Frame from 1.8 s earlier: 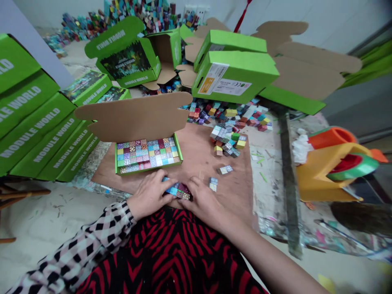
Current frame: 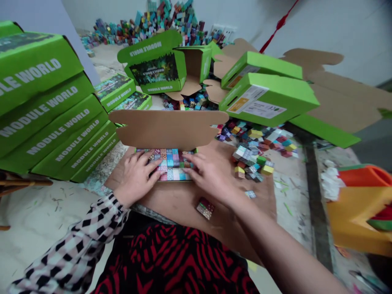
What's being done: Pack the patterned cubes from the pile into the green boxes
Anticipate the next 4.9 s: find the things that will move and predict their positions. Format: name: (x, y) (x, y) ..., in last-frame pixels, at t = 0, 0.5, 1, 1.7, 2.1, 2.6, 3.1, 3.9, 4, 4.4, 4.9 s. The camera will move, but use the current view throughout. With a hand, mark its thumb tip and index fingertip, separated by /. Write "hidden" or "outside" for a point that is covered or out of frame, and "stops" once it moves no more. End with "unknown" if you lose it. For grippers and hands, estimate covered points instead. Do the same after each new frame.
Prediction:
brown speckled cube pair: (203, 212) (194, 209) (189, 210) (176, 172) (172, 171) hidden hidden hidden hidden hidden hidden
maroon and grey cube block: (208, 206) (202, 211) (199, 214) (200, 209) (202, 213) (204, 212) (204, 215) (205, 212) (198, 208) (185, 206) (191, 207)
pale blue-grey cube pair: (250, 194) (250, 194) (250, 194) (250, 194) (250, 194) (250, 194) (243, 221) (214, 215) (207, 210) (193, 207) hidden
grey and white cube pair: (248, 194) (248, 194) (248, 194) (248, 194) (248, 194) (248, 194) (248, 194) (242, 198) (232, 202) (195, 206) (193, 206)
left hand: (161, 170)/(161, 160) (161, 170)/(161, 159) (185, 217)/(190, 201) (181, 175)/(168, 171) (177, 174)/(170, 166) (176, 169)/(171, 164) (200, 218)/(207, 206) (200, 216)/(204, 206) (192, 212)/(196, 203) (178, 212)/(188, 195) (177, 210)/(192, 189)
right hand: (185, 167)/(179, 157) (193, 217)/(196, 208) (193, 218)/(185, 206) (193, 215)/(188, 199) (194, 219)/(190, 205) (199, 218)/(193, 201) (230, 221)/(223, 204) (244, 199)/(237, 197) (233, 204)/(227, 199) (195, 210)/(193, 193) (193, 217)/(187, 192)

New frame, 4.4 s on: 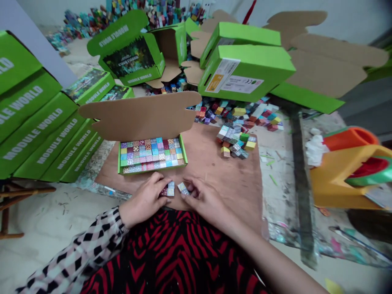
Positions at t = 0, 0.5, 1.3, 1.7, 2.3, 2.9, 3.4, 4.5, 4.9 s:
maroon and grey cube block: (168, 189) (173, 189) (172, 191) (175, 192) (176, 192) (173, 191) (171, 191) (179, 191) (176, 191)
grey and teal cube cluster: (228, 132) (228, 132) (228, 132) (228, 132) (227, 134) (200, 182) (190, 187) (185, 186) (206, 185)
left hand: (166, 197)/(175, 181) (165, 196)/(176, 174) (160, 194)/(170, 171) (154, 192)/(163, 169) (176, 199)/(181, 180) (176, 197)/(179, 177) (174, 197)/(176, 177) (181, 200)/(182, 180) (179, 205)/(179, 172)
right hand: (183, 193)/(180, 179) (180, 200)/(173, 178) (180, 200)/(167, 181) (178, 205)/(169, 178) (226, 140)/(230, 124) (200, 187)/(201, 181) (192, 195)/(193, 177) (193, 193)/(181, 182) (206, 193)/(197, 175)

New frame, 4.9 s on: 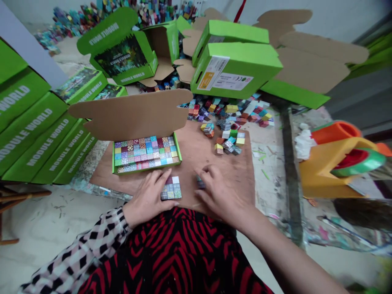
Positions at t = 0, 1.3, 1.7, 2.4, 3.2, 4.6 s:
maroon and grey cube block: (171, 189) (162, 145) (167, 146) (163, 142) (163, 142) hidden
yellow and grey cube block: (219, 149) (219, 149) (219, 149) (219, 149) (215, 149) (186, 186)
left hand: (174, 202)/(173, 170) (155, 159)/(157, 151) (156, 158)/(158, 151) (156, 158)/(158, 151) (165, 172)/(172, 166) (186, 192)/(191, 183)
right hand: (201, 189)/(192, 172) (163, 150)/(161, 140) (173, 154)/(166, 132) (166, 149)/(165, 145) (217, 151)/(215, 150) (235, 146)/(241, 129)

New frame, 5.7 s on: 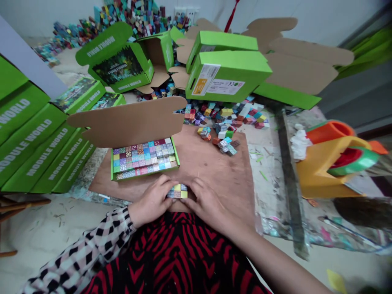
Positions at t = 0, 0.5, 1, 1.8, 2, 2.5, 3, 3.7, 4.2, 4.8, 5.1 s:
yellow and grey cube block: (178, 191) (177, 190) (174, 189) (161, 158) (161, 158) (165, 159) stops
multicoloured cube cluster: (227, 145) (227, 145) (227, 145) (227, 145) (227, 145) (227, 145) (227, 145) (227, 145) (217, 153) (210, 171) (210, 171)
left hand: (171, 198)/(182, 184) (162, 199)/(172, 177) (160, 198)/(169, 181) (153, 165)/(156, 159) (153, 164)/(156, 158) (156, 166)/(155, 154) (160, 167)/(160, 156) (158, 162)/(160, 156) (185, 194)/(194, 189) (204, 174)/(209, 166) (198, 174)/(199, 169)
right hand: (184, 197)/(179, 187) (180, 198)/(176, 182) (176, 195)/(172, 188) (167, 161)/(166, 159) (165, 159)/(167, 161) (172, 164)/(164, 152) (171, 165)/(168, 150) (188, 150)/(191, 139) (209, 158)/(219, 146) (216, 171)/(212, 165) (221, 174)/(214, 157)

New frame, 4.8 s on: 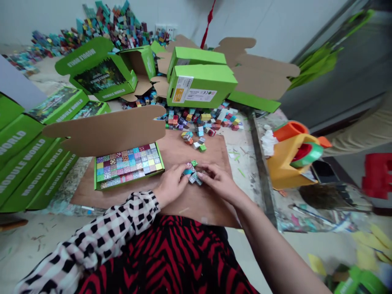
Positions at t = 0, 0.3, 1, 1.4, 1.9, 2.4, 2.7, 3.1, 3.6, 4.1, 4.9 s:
multicoloured cube cluster: (193, 172) (193, 172) (193, 171) (188, 170) (188, 170) (191, 168) (190, 167) (193, 167) (201, 166) (203, 171) (198, 179)
cyan and white cube pair: (187, 172) (184, 178) (182, 175) (182, 173) (182, 178) (171, 196) stops
left hand: (187, 175)/(192, 168) (183, 177)/(183, 172) (184, 172)/(181, 169) (186, 178)/(182, 169) (187, 187)/(181, 173) (171, 204)/(172, 191) (169, 204)/(167, 190) (170, 205)/(162, 187) (175, 205)/(163, 188) (171, 202)/(163, 187) (169, 205)/(168, 192)
right hand: (199, 172)/(195, 167) (203, 175)/(196, 159) (206, 176)/(196, 160) (191, 167)/(190, 158) (195, 166)/(192, 157) (191, 171)/(195, 158) (188, 175)/(186, 162) (191, 176)/(190, 163) (198, 175)/(198, 166) (303, 185)/(360, 183) (194, 188)/(190, 172)

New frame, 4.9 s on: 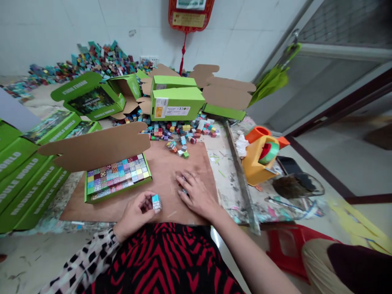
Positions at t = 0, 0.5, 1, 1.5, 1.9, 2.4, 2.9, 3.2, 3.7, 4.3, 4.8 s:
multicoloured cube cluster: (183, 183) (183, 193) (178, 201) (175, 200) (180, 198) (181, 198) (171, 198) stops
cyan and white cube pair: (156, 202) (159, 199) (166, 202) (169, 198) (168, 197) (169, 197) (162, 198) (159, 200) stops
small dark patterned cube: hidden hidden hidden hidden hidden hidden hidden hidden (198, 145) (190, 199) hidden
left hand: (157, 209)/(156, 197) (160, 205)/(158, 193) (164, 208)/(170, 197) (169, 205)/(173, 193) (166, 204)/(171, 190) (172, 209)/(174, 189) (168, 206)/(168, 190) (165, 210)/(165, 190) (166, 212)/(164, 187) (165, 209)/(164, 188) (161, 202)/(163, 188)
right hand: (180, 192)/(176, 177) (177, 197)/(189, 183) (180, 209)/(174, 192) (179, 208)/(171, 190) (204, 197)/(212, 174) (195, 210)/(195, 185) (180, 207)/(172, 188) (180, 185)/(178, 172) (189, 144)/(190, 145) (185, 205)/(183, 188) (174, 208)/(184, 208)

